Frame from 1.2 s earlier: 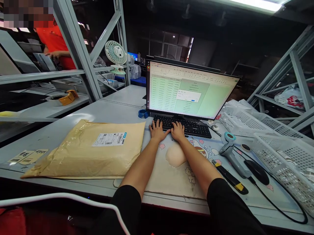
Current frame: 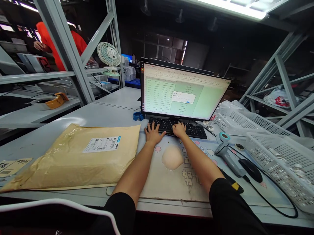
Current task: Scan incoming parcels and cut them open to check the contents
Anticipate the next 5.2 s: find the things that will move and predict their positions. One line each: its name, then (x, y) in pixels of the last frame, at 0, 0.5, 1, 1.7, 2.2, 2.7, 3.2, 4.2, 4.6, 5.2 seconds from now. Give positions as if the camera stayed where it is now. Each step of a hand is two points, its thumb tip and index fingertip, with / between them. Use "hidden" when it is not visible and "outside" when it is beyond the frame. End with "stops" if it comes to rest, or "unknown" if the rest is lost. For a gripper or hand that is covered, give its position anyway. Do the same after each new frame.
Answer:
right hand: (174, 127)/(172, 126) (249, 159)/(249, 153) (244, 169)/(244, 160) (244, 170)/(242, 161) (245, 169)/(243, 161) (244, 168)/(243, 160) (245, 169)/(243, 161) stops

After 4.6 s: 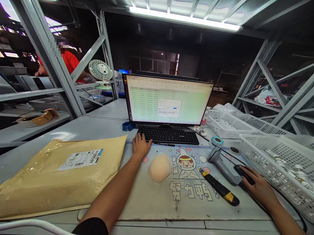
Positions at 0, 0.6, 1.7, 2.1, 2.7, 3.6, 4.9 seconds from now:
left hand: (150, 139)/(142, 134) (151, 140)/(144, 134) (154, 141)/(150, 135) (154, 141)/(150, 135) (154, 141)/(150, 135) (154, 141)/(149, 135) (155, 142)/(153, 135)

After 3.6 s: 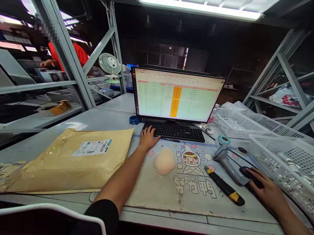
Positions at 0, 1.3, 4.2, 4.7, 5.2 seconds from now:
yellow padded mailer with shipping label: (75, 159) (75, 159) (146, 182) stops
gray handheld barcode scanner: (229, 164) (229, 164) hidden (225, 199) (223, 157)
black computer mouse: (251, 176) (251, 175) (261, 186) stops
left hand: (159, 136)/(155, 130) (160, 137)/(158, 130) outside/(185, 211) outside/(194, 209) (135, 227)/(158, 192)

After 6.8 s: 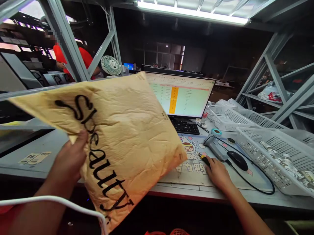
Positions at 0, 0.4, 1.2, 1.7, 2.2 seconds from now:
yellow padded mailer with shipping label: hidden (136, 160) (135, 142) (121, 150) (125, 154)
black and yellow utility knife: (206, 161) (213, 146) (203, 116) (199, 166) hidden
right hand: (208, 166)/(206, 157) (206, 136)/(203, 128) (190, 114)/(191, 112) (194, 150)/(193, 145) (127, 128)/(125, 125)

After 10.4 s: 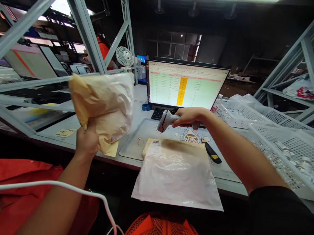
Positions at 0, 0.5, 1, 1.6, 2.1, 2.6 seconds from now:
gray handheld barcode scanner: (170, 119) (206, 114) (207, 163) (216, 130) (215, 138) (207, 127)
bulging white and yellow plastic pouch: (104, 108) (138, 116) (163, 134) (160, 148) (163, 151) (126, 136)
left hand: (95, 118)/(97, 120) (120, 117)/(130, 112) (151, 129)/(155, 129) (163, 156)/(165, 148) (166, 165)/(172, 179) (113, 141)/(115, 141)
right hand: (173, 128)/(179, 126) (206, 124)/(215, 123) (216, 169)/(217, 168) (215, 136)/(219, 138) (214, 146)/(218, 139) (205, 134)/(210, 137)

